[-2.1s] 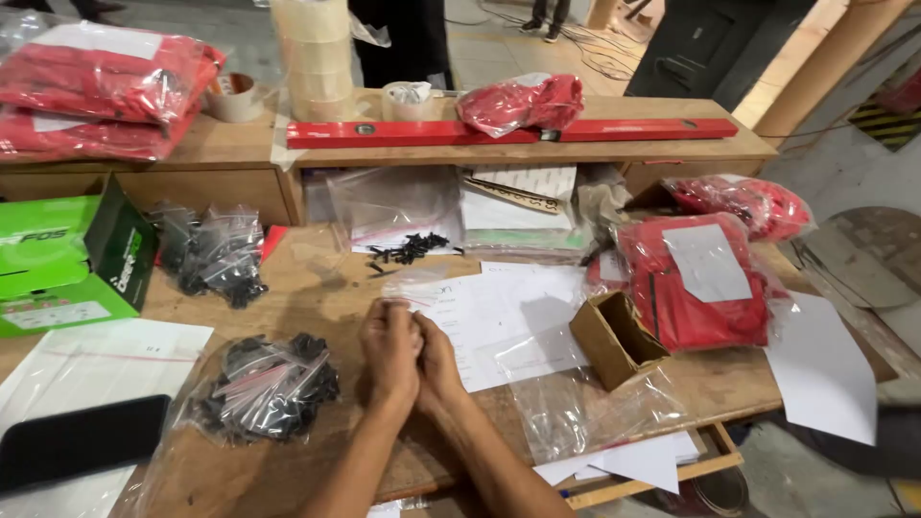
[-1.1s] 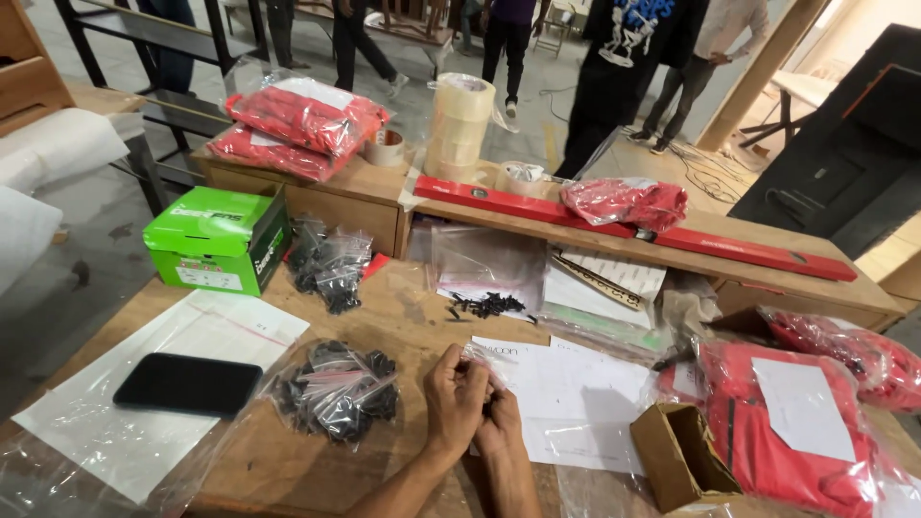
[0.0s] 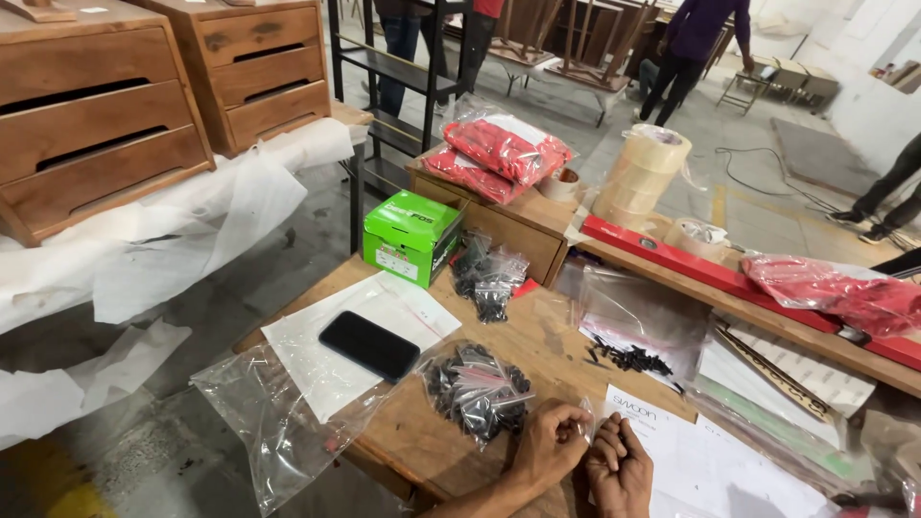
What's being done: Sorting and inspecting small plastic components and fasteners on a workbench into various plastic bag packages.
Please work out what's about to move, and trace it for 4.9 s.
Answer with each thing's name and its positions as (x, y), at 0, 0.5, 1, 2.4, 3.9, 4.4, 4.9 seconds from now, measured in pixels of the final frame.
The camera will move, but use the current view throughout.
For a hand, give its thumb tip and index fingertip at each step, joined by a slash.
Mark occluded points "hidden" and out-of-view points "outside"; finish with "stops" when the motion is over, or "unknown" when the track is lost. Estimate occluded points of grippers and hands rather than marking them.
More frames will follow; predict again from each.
small clear zip bag: (584, 422) (586, 429) (591, 431) (585, 424) (595, 427) (592, 417) (611, 433)
left hand: (579, 435)/(585, 425) (589, 428)/(579, 423) (596, 432)/(588, 426) (597, 439)/(587, 429) (587, 437)/(592, 418) (595, 450)/(591, 426) (621, 455)/(613, 430)
right hand: (627, 422)/(618, 418) (645, 425)/(638, 423) stops

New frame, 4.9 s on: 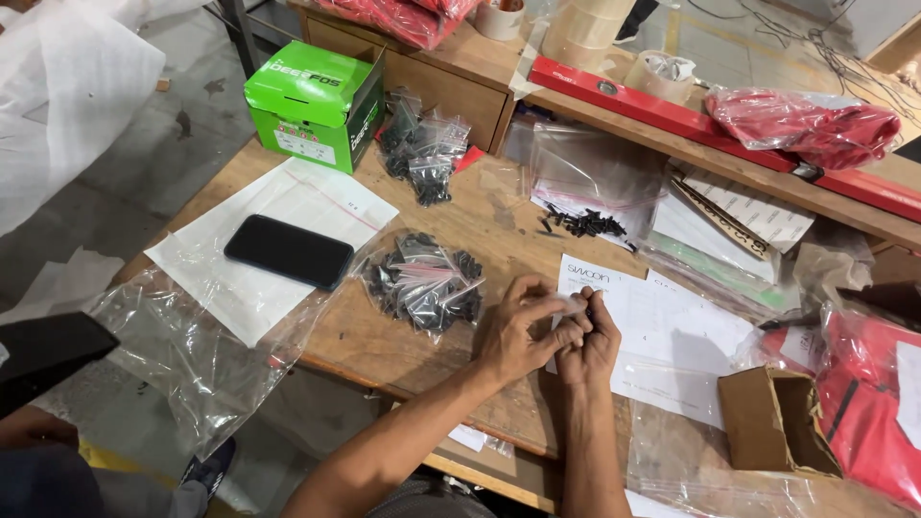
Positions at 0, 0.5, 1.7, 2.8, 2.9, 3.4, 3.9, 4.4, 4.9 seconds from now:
small clear zip bag: (567, 309) (549, 295) (539, 308) (542, 313) (545, 318) (543, 311) (548, 317) (545, 319) (566, 270)
handful of small black screws: (590, 314) (595, 315) (587, 314) (578, 320) (583, 322) (584, 317) (584, 316) (597, 321) (630, 260)
left hand: (577, 334)/(568, 308) (564, 324)/(558, 298) (535, 322)/(537, 273) (537, 326)/(544, 277) (539, 331)/(551, 281) (542, 329)/(547, 269) (545, 338)/(560, 283) (553, 325)/(551, 302) (580, 280)/(563, 258)
right hand: (602, 294)/(589, 294) (609, 296)/(596, 295) (602, 293)/(588, 294) (592, 298)/(577, 298) (596, 297)/(581, 297) (600, 295)/(584, 294) (601, 294)/(583, 293) (611, 298)/(599, 300) (649, 235)/(639, 244)

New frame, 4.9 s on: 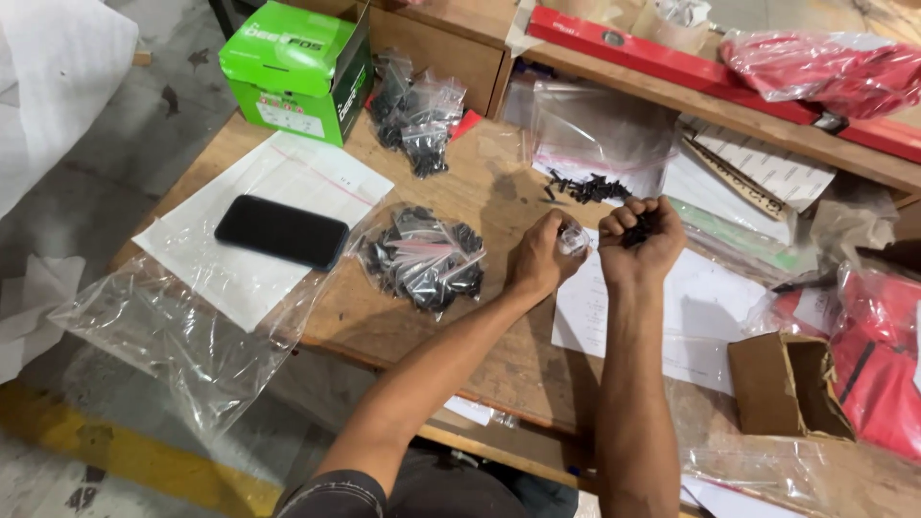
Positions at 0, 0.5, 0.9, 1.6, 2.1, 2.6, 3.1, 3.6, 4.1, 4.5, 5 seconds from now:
handful of small black screws: (642, 227) (633, 225) (631, 223) (620, 223) (613, 227) (610, 226) (603, 222) (594, 221) (568, 248) stops
right hand: (663, 200)/(652, 210) (657, 192)/(645, 204) (658, 191)/(642, 203) (650, 185)/(636, 204) (647, 185)/(633, 215) (645, 183)/(631, 209) (635, 179)/(617, 202) (624, 177)/(600, 201) (601, 190)/(587, 192) (569, 266)/(573, 256) (571, 245)/(573, 226)

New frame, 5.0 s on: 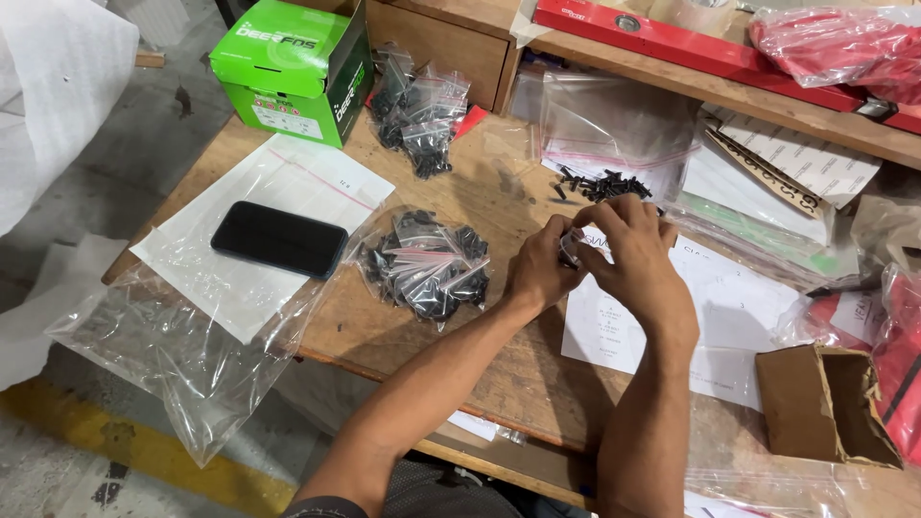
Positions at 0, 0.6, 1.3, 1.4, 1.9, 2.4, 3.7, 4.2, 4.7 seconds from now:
handful of small black screws: (568, 255) (569, 250) (566, 252) (567, 252) (570, 254) (573, 254) (576, 248) (584, 244) (561, 243)
left hand: (585, 263)/(572, 235) (582, 262)/(572, 239) (595, 261)/(576, 237) (584, 260)/(574, 235) (586, 267)/(572, 236) (607, 261)/(576, 234) (604, 264)/(580, 238) (612, 281)/(586, 218) (593, 247)/(572, 236)
right hand: (573, 253)/(575, 233) (578, 275)/(571, 261) (584, 269)/(574, 258) (582, 268)/(573, 260) (582, 272)/(579, 263) (592, 244)/(597, 232) (626, 231)/(613, 217) (632, 224)/(623, 215) (638, 245)/(638, 219)

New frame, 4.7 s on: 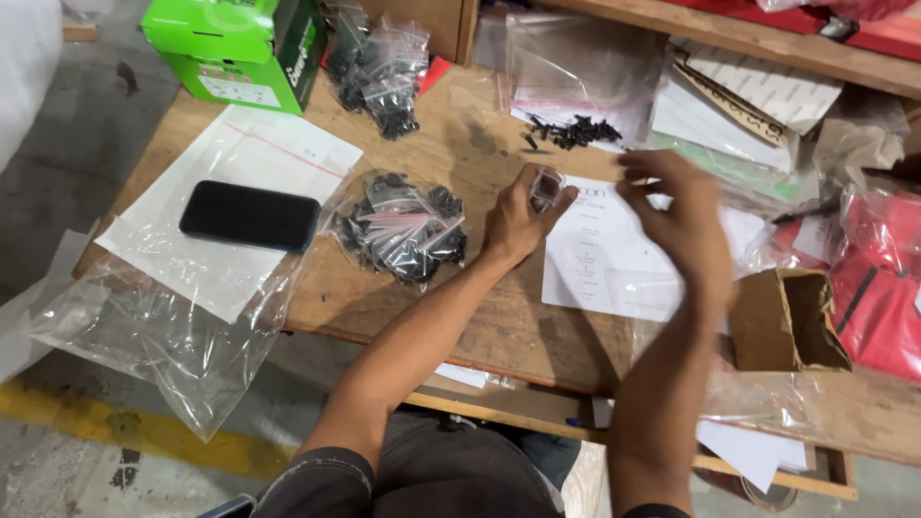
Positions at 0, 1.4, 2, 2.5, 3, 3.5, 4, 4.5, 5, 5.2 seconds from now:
small clear zip bag: (544, 190) (554, 195) (552, 192) (545, 190) (559, 190) (556, 202) (555, 201) (563, 195) (559, 193) (555, 198)
handful of small black screws: (543, 194) (552, 200) (549, 196) (542, 190) (542, 199) (542, 208) (542, 217) (549, 215) stops
left hand: (574, 195)/(554, 186) (583, 207)/(562, 189) (585, 210)/(560, 186) (570, 206)/(547, 174) (556, 180)/(558, 178) (552, 179)/(556, 180) (551, 177)/(554, 177) (567, 189)/(563, 179) (567, 186)/(542, 165) (563, 186)/(533, 171)

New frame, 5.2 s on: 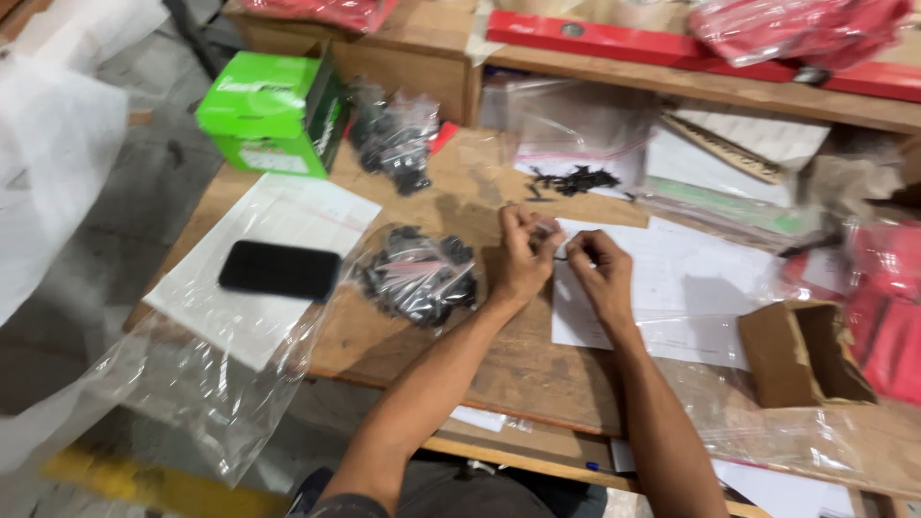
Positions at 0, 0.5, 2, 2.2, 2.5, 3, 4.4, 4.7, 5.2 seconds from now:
small clear zip bag: (553, 242) (549, 244) (564, 253) (564, 257) (571, 247) (571, 249) (439, 256) stops
handful of small black screws: (547, 258) (547, 258) (562, 267) (560, 270) (567, 263) (568, 262) (447, 248) stops
left hand: (559, 231)/(530, 218) (559, 226)/(528, 206) (556, 232)/(534, 214) (558, 233)/(538, 217) (556, 233)/(553, 215) (560, 245)/(555, 234) (578, 281)/(574, 273) (578, 279)/(574, 270) (563, 302)/(561, 273)
right hand: (570, 247)/(570, 246) (565, 235)/(569, 236) (583, 244)/(579, 244) (584, 244)/(581, 245) (605, 237)/(602, 240) (583, 236)/(579, 239) (558, 198)/(553, 171) (562, 195)/(560, 176) (470, 288)/(453, 268)

